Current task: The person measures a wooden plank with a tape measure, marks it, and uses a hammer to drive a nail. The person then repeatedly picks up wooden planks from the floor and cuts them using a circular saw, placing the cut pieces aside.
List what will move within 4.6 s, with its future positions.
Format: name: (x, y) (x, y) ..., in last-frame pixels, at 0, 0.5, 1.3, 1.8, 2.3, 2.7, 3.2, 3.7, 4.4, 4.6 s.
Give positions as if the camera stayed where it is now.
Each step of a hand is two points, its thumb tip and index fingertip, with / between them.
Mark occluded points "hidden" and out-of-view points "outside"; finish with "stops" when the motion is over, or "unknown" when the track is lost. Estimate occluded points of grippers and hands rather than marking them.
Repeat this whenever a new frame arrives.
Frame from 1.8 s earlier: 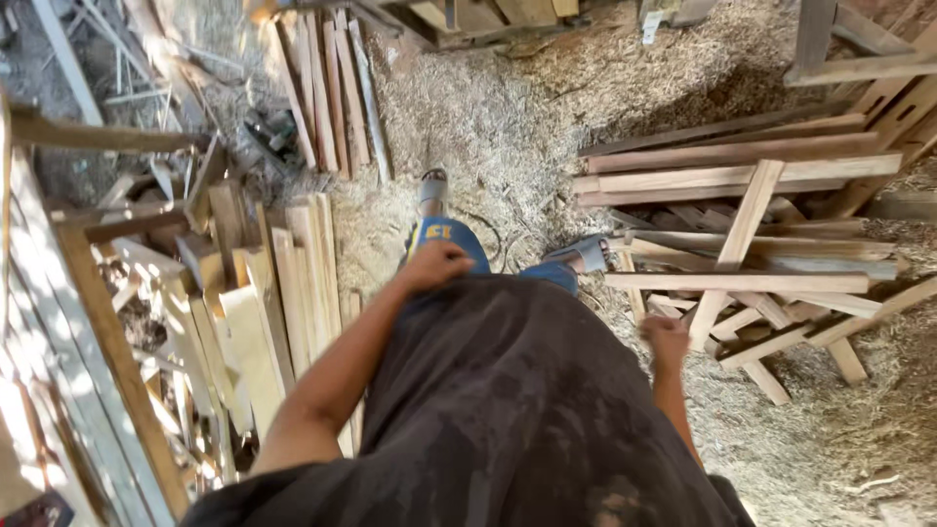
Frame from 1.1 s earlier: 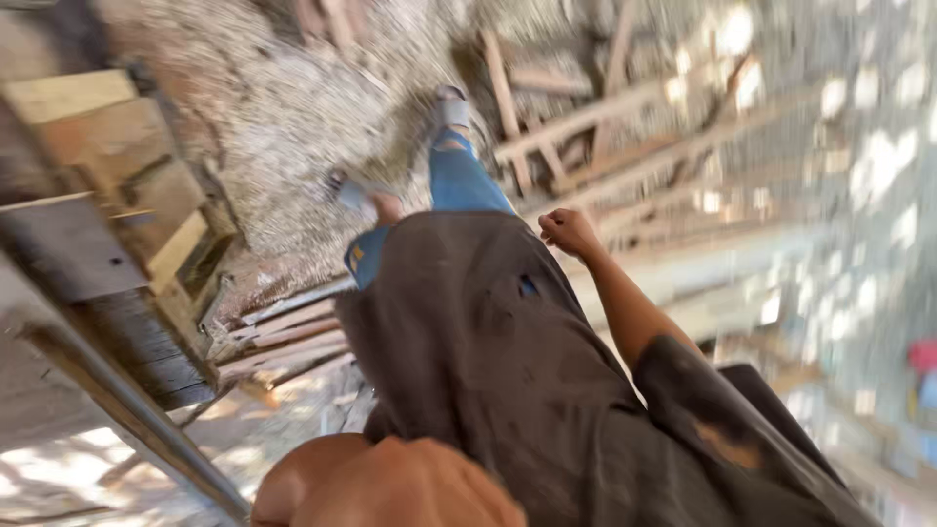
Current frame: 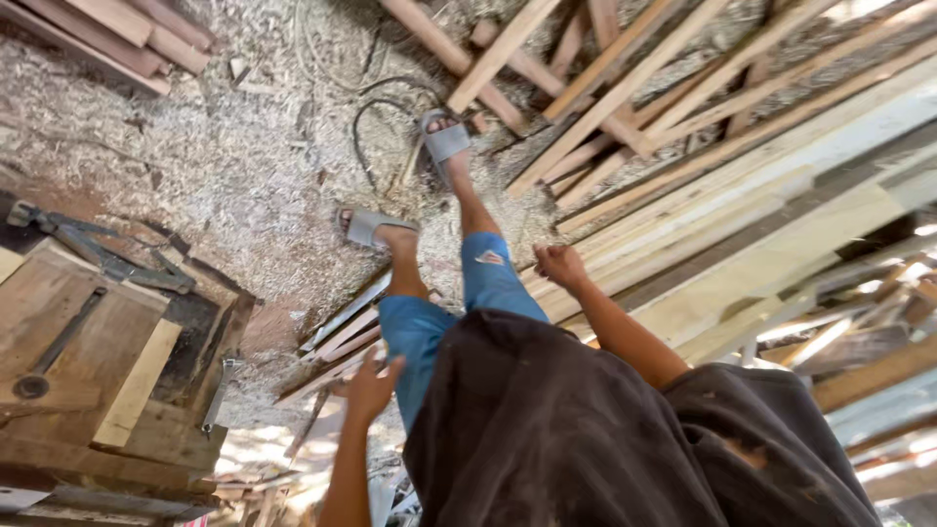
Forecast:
long tan wooden plank: (502, 50) (502, 50) (576, 47) (626, 203) (300, 381) (191, 452) (57, 524) (26, 489) outside outside
left hand: (404, 356)/(374, 339) (441, 326)/(401, 325) (437, 319)/(399, 315) (399, 316)/(370, 302) (303, 342)/(301, 332) (266, 409)/(254, 405) (116, 498)/(87, 510) (61, 478)/(22, 491) outside outside
right hand: (528, 241)/(532, 260) (466, 97)/(476, 121) (556, 145)/(534, 146) (644, 298)/(629, 296) (285, 412)/(335, 339) outside outside outside/(11, 179) outside outside

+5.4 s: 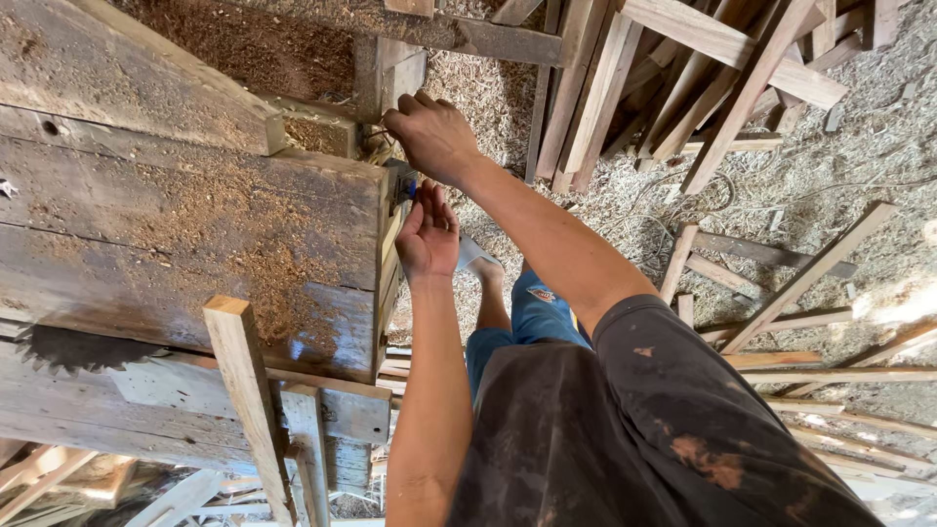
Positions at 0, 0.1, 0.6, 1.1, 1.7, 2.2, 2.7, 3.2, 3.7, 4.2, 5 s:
long tan wooden plank: (252, 410) (252, 410) (252, 410) (252, 410) (247, 455) outside (350, 524) (330, 489) (279, 481) (222, 479) (208, 481)
sliding saw sled with long wooden fence: (309, 461) (309, 461) (309, 461) (309, 461) (309, 461) (309, 461) (309, 461) (312, 472) (255, 478) (182, 492) (160, 516)
left hand: (412, 189)/(418, 166) (412, 188)/(418, 164) (414, 187)/(409, 161) (334, 400)/(333, 380) (270, 463)/(234, 461) outside (348, 499)/(347, 483) (336, 468)/(336, 453) (291, 455)/(298, 442) (233, 446)/(251, 429) (205, 457)/(230, 438)
right hand: (396, 125)/(388, 121) (395, 123)/(387, 120) (384, 121)/(371, 114) (464, 156)/(464, 134) (431, 348)/(438, 322) (291, 508)/(301, 473) (349, 425)/(368, 417) (291, 425)/(267, 414) (227, 419)/(205, 406) (138, 421)/(118, 407) (114, 423)/(105, 410)

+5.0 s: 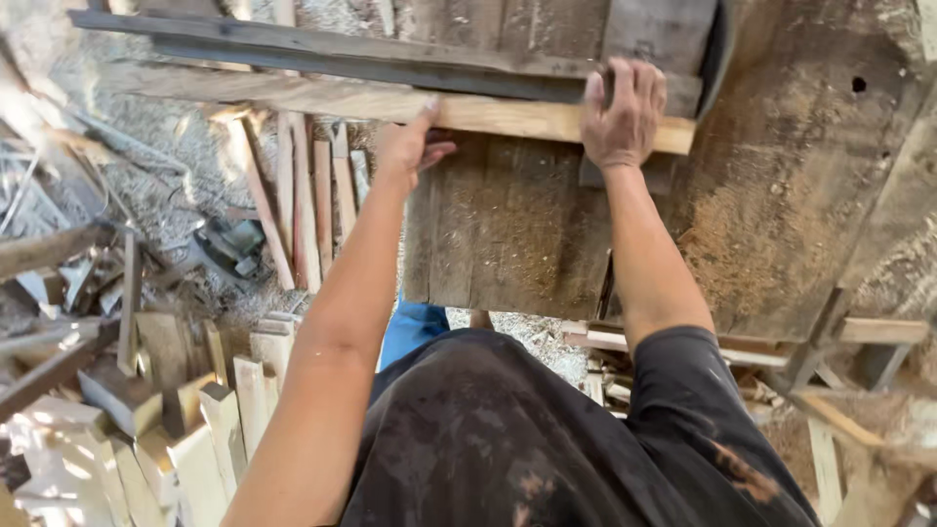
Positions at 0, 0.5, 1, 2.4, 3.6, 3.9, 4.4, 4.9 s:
long tan wooden plank: (403, 105) (397, 265) (643, 373) (684, 267) (707, 142) (838, 133) (792, 300) (763, 338)
short tan wooden piece: hidden hidden hidden hidden hidden (556, 74) (553, 155) (505, 123)
sliding saw sled with long wooden fence: (395, 62) (404, 244) (410, 361) (391, 259) (401, 144) (395, 111) (373, 215) (492, 290)
left hand: (437, 101)/(438, 120) (424, 245)/(419, 235) (668, 355)/(652, 309) (563, 293)/(581, 234) (557, 184)/(602, 105) (562, 156)/(608, 74) (585, 227)/(569, 184) (464, 324)/(461, 312)
right hand: (592, 64)/(607, 55) (559, 240)/(582, 219) unknown

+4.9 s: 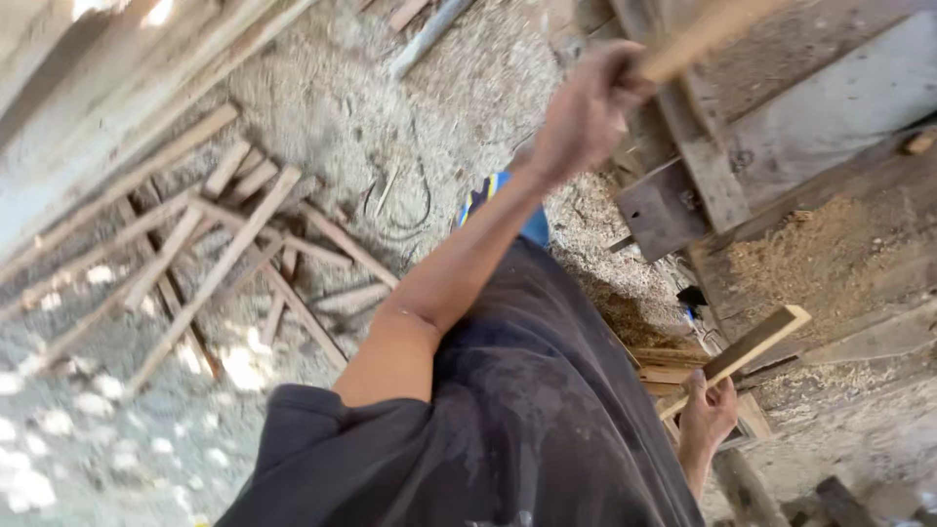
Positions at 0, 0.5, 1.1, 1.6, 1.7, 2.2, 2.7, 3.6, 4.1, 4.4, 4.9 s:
long tan wooden plank: (732, 359) (748, 256) (646, 207) (589, 198) (590, 199) (698, 156) (704, 87) (597, 129) (330, 139) (333, 77) (331, 75)
short tan wooden piece: (703, 37) (373, 65) stops
small tan wooden offcut: hidden hidden hidden hidden hidden hidden outside (810, 310) (755, 205) (711, 121) outside
sliding saw sled with long wooden fence: (674, 95) (674, 95) (674, 95) (649, 3) outside outside outside (760, 144) stops
left hand: (641, 89)/(643, 79) (631, 83)/(630, 44) (696, 87)/(699, 78) (653, 63)/(652, 57) (662, 60)/(660, 54) outside outside (643, 72)/(670, 48) (324, 182)/(329, 188) (364, 179)/(347, 200) (377, 125)/(378, 135)
right hand: (697, 375)/(710, 371) (748, 255)/(794, 240) (704, 163)/(753, 146) (662, 145)/(738, 136) (662, 143)/(743, 132) (789, 65)/(897, 49) (845, 32)/outside (773, 300)/(755, 315) (577, 337)/(562, 343) (548, 356)/(537, 362) outside

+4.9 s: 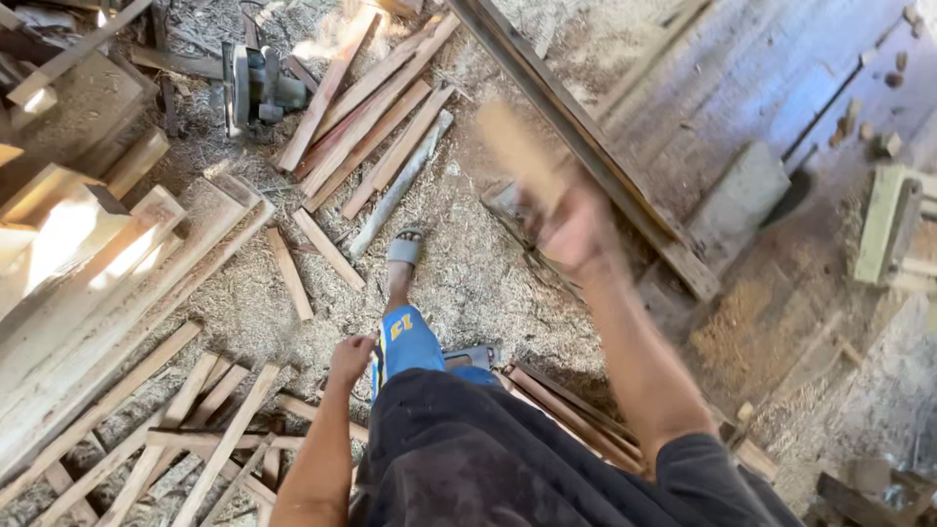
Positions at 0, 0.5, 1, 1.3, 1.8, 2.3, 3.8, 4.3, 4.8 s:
pale weathered wooden plank: (401, 183) (401, 183) (397, 216) (452, 223) (490, 297) (616, 229) (761, 187) (591, 227) (604, 215)
sliding saw sled with long wooden fence: (564, 124) (564, 124) (564, 124) (564, 124) (564, 124) (564, 124) (564, 124) (564, 124) (640, 148)
left hand: (380, 325)/(378, 330) (356, 262)/(355, 264) (387, 248)/(379, 253) (453, 315)/(463, 318) (524, 426)/(530, 411) (540, 366)/(541, 347) (708, 299)/(716, 285) (570, 200)/(568, 200) (583, 191)/(569, 205)
right hand: (561, 181)/(526, 175) (497, 347)/(506, 353) (517, 414)/(515, 428) (484, 295)/(460, 306) (507, 361)/(503, 335) (658, 366)/(672, 317) (740, 243)/(794, 233) (635, 249)/(652, 240) (665, 231)/(691, 229)

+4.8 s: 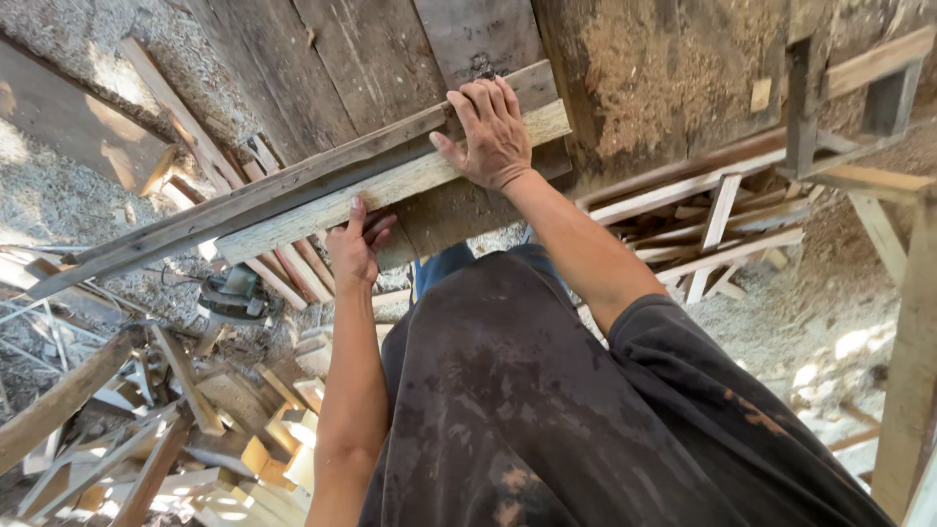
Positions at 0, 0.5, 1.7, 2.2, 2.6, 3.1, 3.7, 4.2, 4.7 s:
pale weathered wooden plank: (392, 183) (335, 90) (394, 188) (531, 185) (547, 104) (527, 132) (492, 23) outside (444, 103)
sliding saw sled with long wooden fence: (300, 179) (242, 83) (291, 187) (309, 233) (309, 233) (305, 249) (297, 156) (257, 103) (293, 203)
left hand: (355, 200)/(371, 205) (307, 102)/(327, 115) (398, 182)/(395, 188) (506, 211)/(473, 166) (477, 127)/(439, 118) (469, 152)/(449, 142) (432, 54)/(413, 43) outside (461, 93)/(433, 83)
right hand: (437, 134)/(452, 91) (382, 15)/outside (437, 139)/(450, 99) (619, 119)/(628, 63) (628, 71)/(603, 66) (480, 176)/(487, 133) (407, 89)/(417, 11) (371, 14)/outside outside

